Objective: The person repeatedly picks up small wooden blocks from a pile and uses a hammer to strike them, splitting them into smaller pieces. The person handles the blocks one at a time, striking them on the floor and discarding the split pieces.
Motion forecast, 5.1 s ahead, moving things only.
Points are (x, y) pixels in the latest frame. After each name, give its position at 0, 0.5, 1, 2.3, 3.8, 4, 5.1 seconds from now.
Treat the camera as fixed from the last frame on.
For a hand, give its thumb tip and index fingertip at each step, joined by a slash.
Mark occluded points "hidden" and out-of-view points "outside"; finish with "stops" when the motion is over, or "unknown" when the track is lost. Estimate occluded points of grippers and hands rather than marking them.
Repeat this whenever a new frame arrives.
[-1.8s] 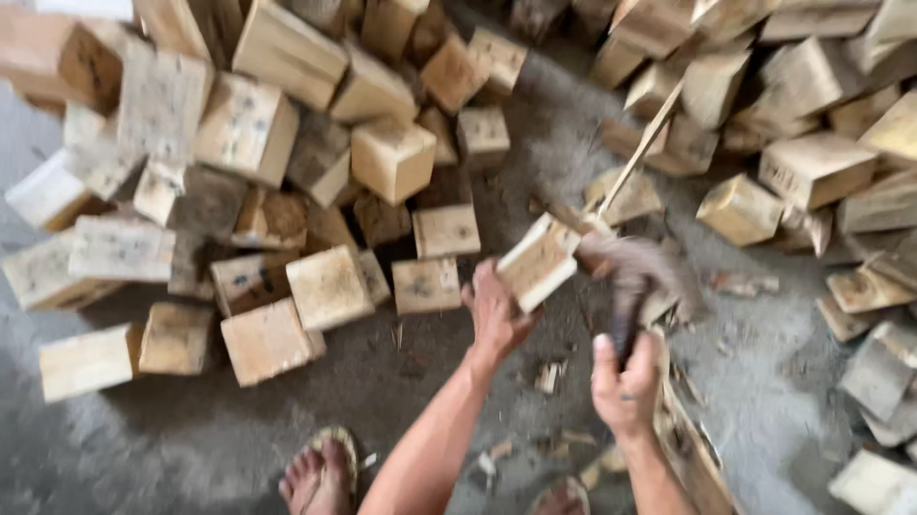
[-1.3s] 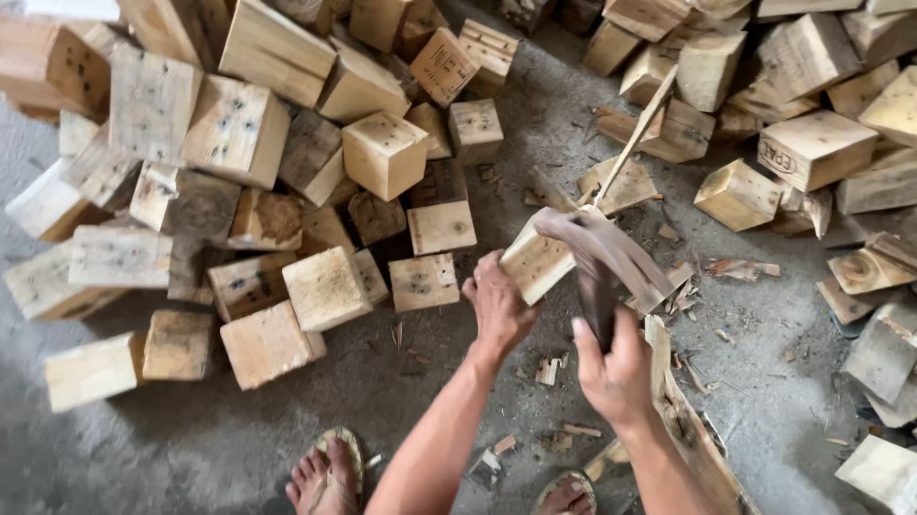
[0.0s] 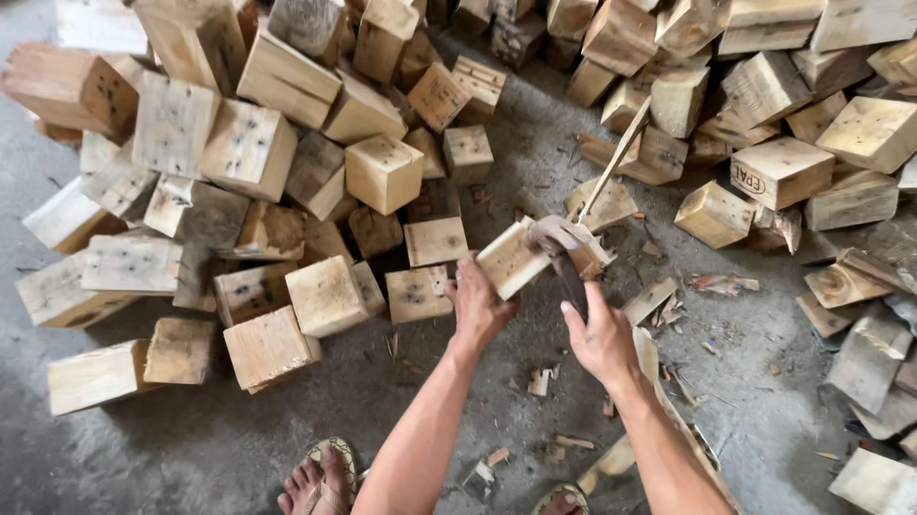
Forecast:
claw hammer: (565, 260) (621, 422) (580, 436) (584, 351) (671, 382) (585, 362) (629, 362)
wooden block stamped QX2-4201: (513, 259) (521, 344) (477, 323) (539, 335) (545, 330) stops
left hand: (517, 297)/(474, 249) (480, 324)/(513, 346) (485, 377)/(436, 324) (531, 367)/(511, 310) stops
right hand: (566, 310)/(578, 303) (596, 454)/(602, 448) (561, 470)/(565, 476) (565, 388)/(582, 384) (606, 410)/(619, 411) (577, 401)/(591, 398) (592, 409)/(600, 410)

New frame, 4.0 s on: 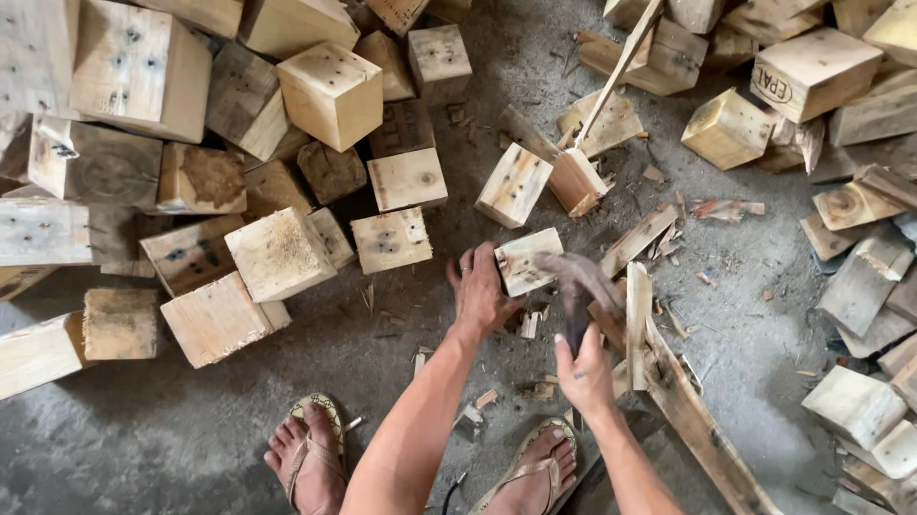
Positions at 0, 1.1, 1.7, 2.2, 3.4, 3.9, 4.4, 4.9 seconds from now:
claw hammer: (576, 298) (624, 298) (666, 412) (609, 368) (613, 332) (600, 307) (645, 332) (648, 309)
left hand: (522, 300)/(495, 244) (523, 296)/(493, 243) (524, 300)/(495, 245) (526, 298)/(498, 246) (530, 301)/(515, 234) (522, 300)/(514, 236) (516, 308)/(492, 246) (516, 308)/(492, 247)
right hand: (566, 337)/(581, 333) (583, 348)/(590, 349) (587, 358)/(588, 369) (584, 353)/(588, 354) (587, 357)/(606, 350) (580, 349)/(601, 339) (611, 374)/(612, 363) (605, 351)/(609, 351)

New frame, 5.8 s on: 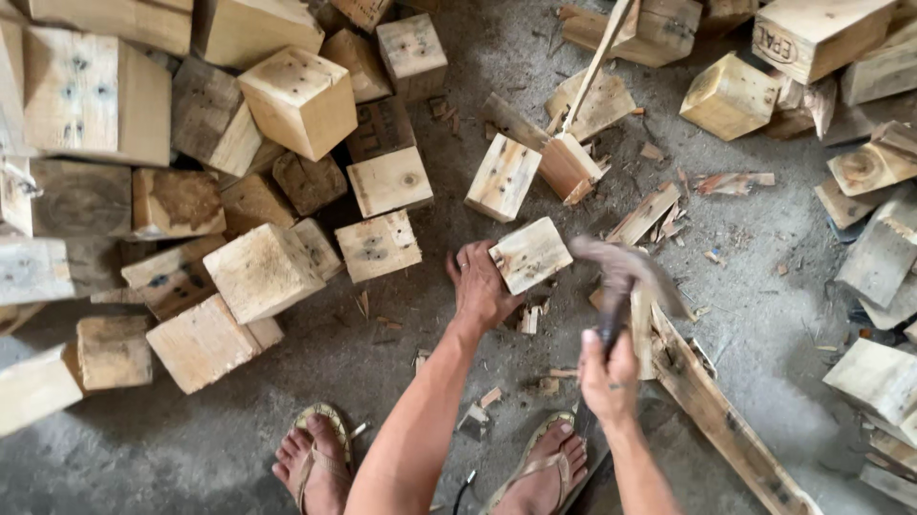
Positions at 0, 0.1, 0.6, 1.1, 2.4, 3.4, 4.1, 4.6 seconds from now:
claw hammer: (616, 289) (682, 316) (746, 373) (728, 368) (596, 308) (734, 405) (609, 301) (567, 311)
right hand: (588, 337)/(592, 340) (620, 356)/(622, 352) (634, 378)/(630, 378) (630, 387)/(631, 377) (567, 331)/(577, 351) (775, 445)/(772, 435) (572, 325)/(579, 333) (571, 344)/(578, 334)

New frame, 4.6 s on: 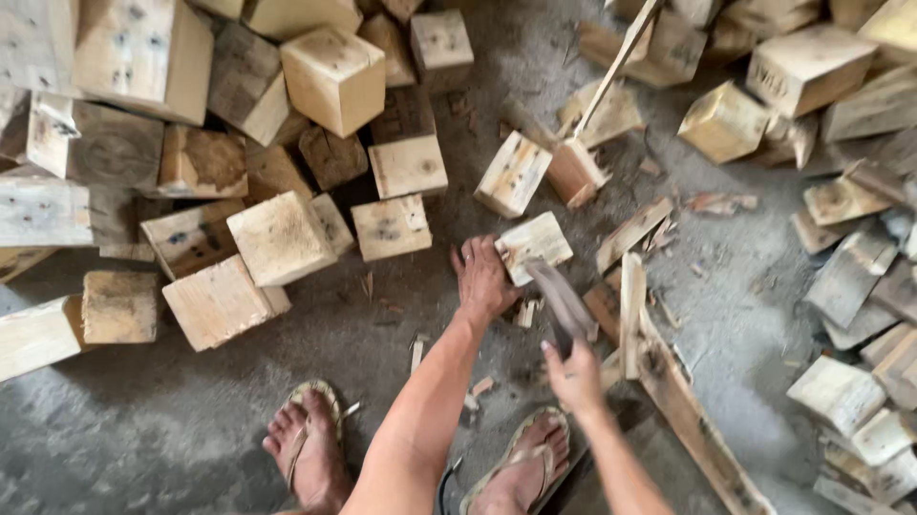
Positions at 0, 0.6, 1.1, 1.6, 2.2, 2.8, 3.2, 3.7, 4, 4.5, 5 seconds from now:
claw hammer: (563, 309) (582, 299) (554, 391) (547, 390) (540, 389) (551, 398) (551, 398) (551, 398) (551, 398) (565, 402) (666, 352)
wooden block stamped QX2-4201: (533, 248) (533, 248) (498, 244) (251, 118) (229, 178) stops
yellowish wooden block with nail holes: (722, 122) (722, 122) (722, 122) (722, 122) (722, 122) (728, 124) (711, 164) (605, 290) (518, 274) (488, 262) (491, 264)
left hand: (525, 286)/(492, 226) (524, 278)/(494, 221) (457, 243)/(504, 251) (289, 173)/(313, 154) (505, 232)/(481, 177) (489, 218)/(495, 166) (494, 213)/(501, 167) (496, 218)/(476, 179) (512, 297)/(481, 241) (487, 298)/(456, 246) (490, 296)/(459, 242)
right hand: (565, 340)/(571, 332) (549, 338)/(555, 346) (520, 408)/(522, 409) (508, 373)/(507, 377) (523, 395)/(519, 400) (714, 143)/(758, 76) (679, 187)/(737, 137) (590, 320)/(627, 255) (532, 306)/(534, 262) (540, 416)/(545, 414) (583, 317)/(589, 302)

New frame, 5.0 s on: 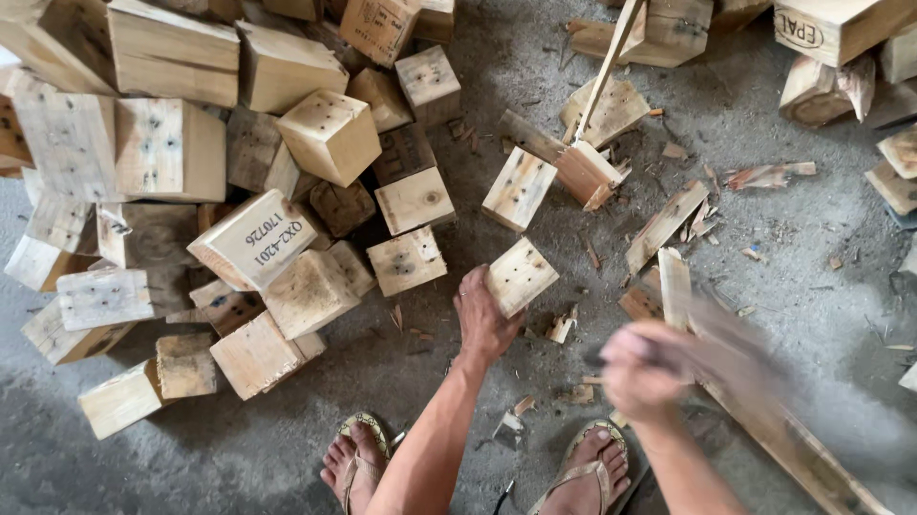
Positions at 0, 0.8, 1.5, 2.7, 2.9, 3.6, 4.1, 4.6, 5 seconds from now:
claw hammer: (709, 358) (587, 313) (563, 398) hidden hidden hidden (588, 375) stops
yellowish wooden block with nail holes: (520, 278) (519, 270) (389, 220) (373, 234) (379, 229) (410, 206) (394, 218) (402, 217) (393, 215)
yellowish wooden block with T mark: outside outside outside outside (813, 113) (532, 307) (414, 326) stops
wooden block with attached slat: hidden hidden hidden hidden (866, 16) (866, 16) (866, 16) (730, 184) (574, 308)
left hand: (524, 311)/(482, 261) (523, 300)/(489, 249) (421, 241)/(377, 195) (392, 246)/(374, 216) (400, 239)/(378, 210) (418, 220)/(392, 178) (409, 226)/(383, 191) (420, 220)/(392, 185) (577, 325)/(537, 270)
right hand: (612, 326)/(616, 309) (571, 338)/(578, 343) (553, 423)/(567, 413) outside (860, 144)/(817, 121) (589, 300)/(534, 293) (753, 115)/(815, 112) (788, 206)/(718, 186) (583, 371)/(594, 313)

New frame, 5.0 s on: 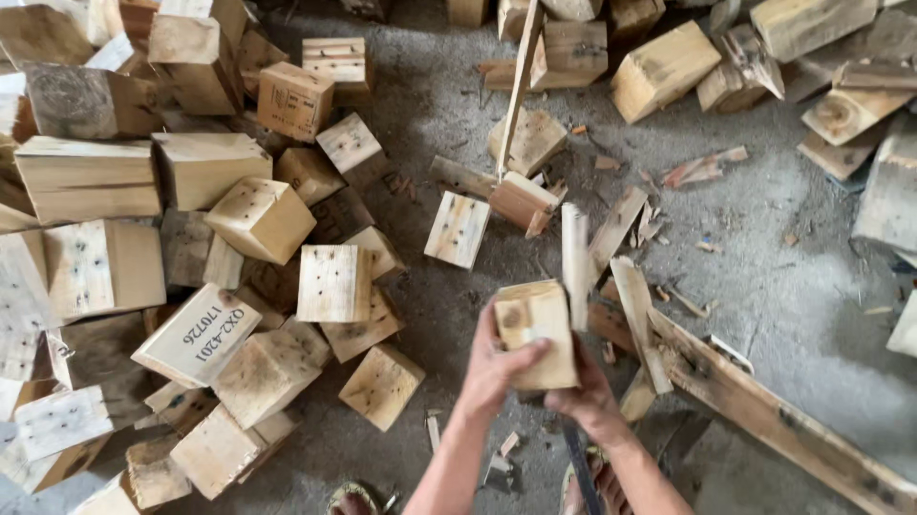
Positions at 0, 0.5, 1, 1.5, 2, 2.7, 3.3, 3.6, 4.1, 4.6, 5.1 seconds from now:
claw hammer: (576, 455) (582, 448) (587, 426) (626, 359) (820, 451) (677, 324) (587, 304) (647, 316) (595, 286) (598, 302) (576, 315)
wooden block with attached slat: (536, 335) (482, 328) (497, 324) (516, 305) (527, 310) (522, 309) (522, 295) (527, 299) (527, 298) (529, 299) (522, 299)
left hand: (539, 352)/(499, 301) (491, 338)/(439, 292) (488, 367)/(486, 293) (505, 354)/(463, 276) (528, 352)/(489, 292) (524, 343)/(482, 295) (519, 341)/(485, 288) (524, 340)/(486, 288) (530, 339)/(488, 286) (535, 337)/(490, 287) (529, 344)/(501, 295)
right hand: (558, 398)/(564, 333) (573, 464)/(585, 420) (578, 447)/(582, 422) (617, 420)/(634, 379) (720, 408)/(756, 377) (612, 346)/(634, 341) (580, 339)/(599, 327) (616, 374)/(622, 359) (601, 348)/(611, 342) (604, 350)/(620, 346) (581, 358)/(594, 341)

